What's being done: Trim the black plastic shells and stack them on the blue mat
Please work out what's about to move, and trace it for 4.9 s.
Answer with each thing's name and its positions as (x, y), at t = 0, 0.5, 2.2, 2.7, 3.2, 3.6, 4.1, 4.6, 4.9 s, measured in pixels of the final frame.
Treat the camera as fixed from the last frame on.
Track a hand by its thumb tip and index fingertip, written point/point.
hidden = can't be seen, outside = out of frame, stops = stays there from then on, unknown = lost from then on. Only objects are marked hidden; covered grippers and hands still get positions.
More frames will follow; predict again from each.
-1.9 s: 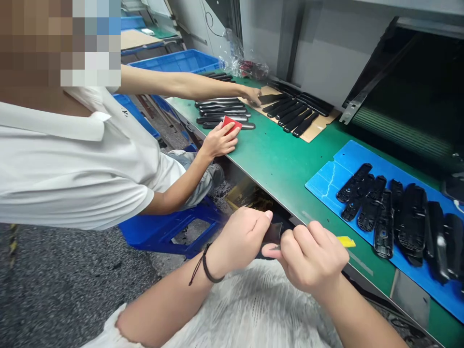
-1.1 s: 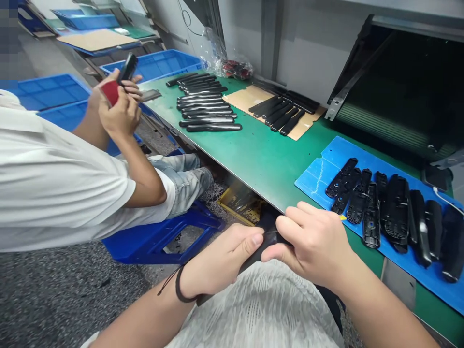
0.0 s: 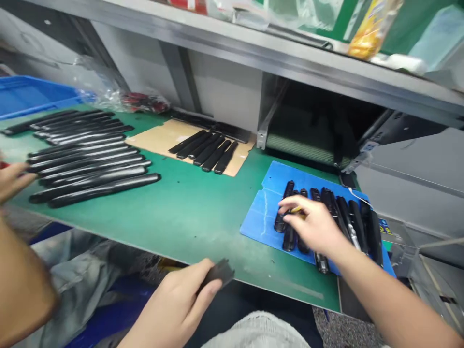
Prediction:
yellow utility knife: (296, 209) (275, 250) (368, 184) (411, 183) outside outside outside outside outside
long black plastic shell: (203, 288) (222, 278) (171, 206) (155, 209) stops
long black plastic shell: hidden hidden hidden (351, 198) outside outside outside outside outside
left hand: (221, 277)/(216, 286) (240, 269)/(225, 283) (187, 191)/(176, 195) (239, 222)/(242, 205) (210, 306)/(244, 313) outside/(156, 312) outside/(92, 297) outside/(72, 325) outside/(86, 328)
right hand: (286, 217)/(282, 210) (262, 263)/(267, 255) (334, 176)/(343, 160) (383, 175)/(375, 174) (223, 347)/outside (189, 343)/(176, 339) outside outside outside

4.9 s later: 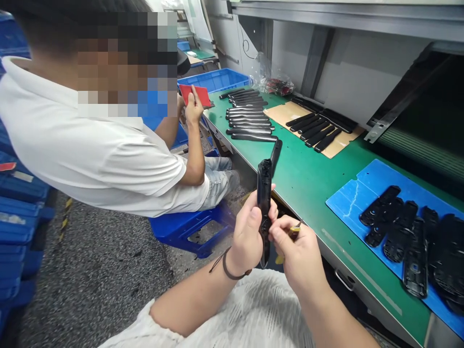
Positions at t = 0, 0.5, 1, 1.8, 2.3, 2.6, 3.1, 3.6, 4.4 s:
yellow utility knife: (292, 230) (327, 223) (358, 209) (322, 235) (314, 246) (307, 255) (290, 241) (301, 263) (327, 255)
long black plastic shell: (264, 211) (274, 229) (283, 246) (282, 231) (278, 218) (268, 211) (259, 205) (276, 244) (281, 254)
right hand: (271, 225)/(271, 235) (320, 218)/(307, 220) (291, 223)/(319, 215) (270, 254)/(294, 243) (263, 273)/(287, 256) (256, 273)/(281, 264) (283, 244)/(283, 223) (283, 263)/(286, 267) (276, 272)/(296, 271)

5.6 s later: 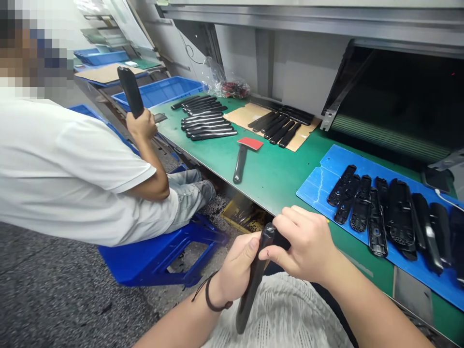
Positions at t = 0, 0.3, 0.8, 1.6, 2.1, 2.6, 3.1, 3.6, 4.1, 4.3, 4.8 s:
yellow utility knife: (305, 229) (308, 225) (294, 242) (280, 262) (281, 264) (296, 233) (399, 165) (397, 102) (432, 208) (333, 240) (271, 243)
long black plastic shell: (255, 276) (255, 276) (251, 259) (230, 233) (219, 223) (239, 190) (251, 172) (253, 160) stops
long black plastic shell: hidden hidden hidden hidden hidden hidden hidden hidden (354, 202) (298, 238) (210, 227)
left hand: (258, 233)/(260, 262) (258, 229)/(263, 256) (248, 211)/(253, 240) (219, 186)/(230, 209) (203, 185)/(215, 198) unknown
right hand: (260, 245)/(283, 240) (261, 243)/(282, 240) (248, 271)/(269, 254) (229, 309)/(257, 283) (242, 277)/(252, 272) (277, 231)/(270, 224) (368, 158)/(371, 156) (385, 109)/(390, 107) (381, 196)/(379, 178) (309, 232)/(312, 217) (259, 242)/(258, 230)

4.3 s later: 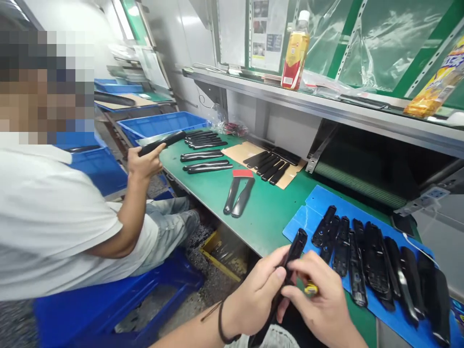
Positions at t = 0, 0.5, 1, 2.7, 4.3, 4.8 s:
yellow utility knife: (310, 288) (256, 291) (242, 340) (295, 254) (262, 302) (243, 291)
long black plastic shell: (281, 285) (197, 271) (215, 271) (240, 299) hidden (203, 251)
left hand: (288, 264)/(302, 251) (199, 240)/(205, 250) (213, 238)/(218, 248) (247, 278)/(253, 247) unknown
right hand: (291, 279)/(293, 264) (244, 289)/(244, 276) (219, 347)/outside (253, 267)/(274, 261) outside/(241, 322) (236, 295)/(234, 288)

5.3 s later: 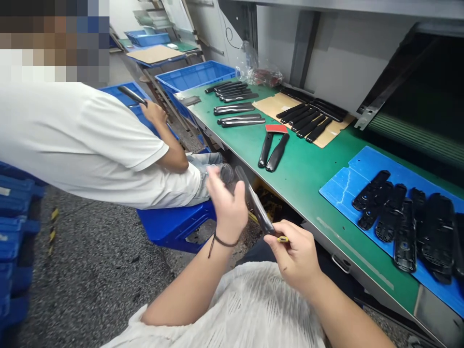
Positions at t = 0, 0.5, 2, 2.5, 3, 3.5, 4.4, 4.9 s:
yellow utility knife: (283, 239) (294, 258) (311, 232) (335, 224) (317, 235) (305, 246) (284, 234) (275, 238)
long black plastic shell: (254, 201) (261, 236) (273, 254) (274, 256) (273, 246) (270, 229) (241, 204) (247, 206)
left hand: (242, 184)/(229, 168) (267, 219)/(260, 234) (278, 218)/(277, 242) (280, 220)/(279, 244) (275, 203)/(274, 229) (265, 184)/(271, 211) (224, 175)/(235, 186) (227, 180)/(237, 186)
right hand: (266, 237)/(266, 241) (287, 254)/(282, 250) (292, 237)/(297, 231) (284, 235)/(305, 236) (271, 249)/(288, 242) (264, 261)/(282, 257) (273, 239)/(273, 230) (264, 239)/(264, 235)

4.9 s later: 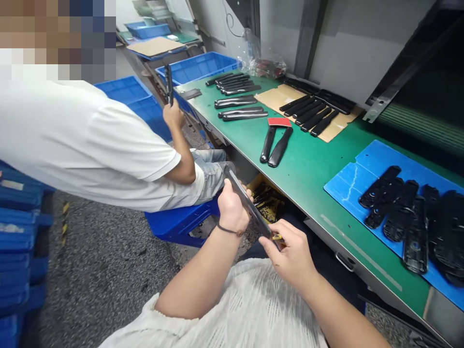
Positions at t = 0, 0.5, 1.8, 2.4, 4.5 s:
yellow utility knife: (278, 237) (298, 243) (337, 246) (334, 232) outside
long black plastic shell: (248, 203) (255, 215) (270, 224) (268, 221) (302, 137)
left hand: (228, 176)/(239, 182) (272, 221)/(265, 229) (282, 208)/(272, 230) (281, 205)/(272, 228) (414, 214)/(433, 228)
right hand: (265, 238)/(266, 234) (291, 249)/(284, 239) (280, 251)/(301, 255) (282, 236)/(302, 235) outside

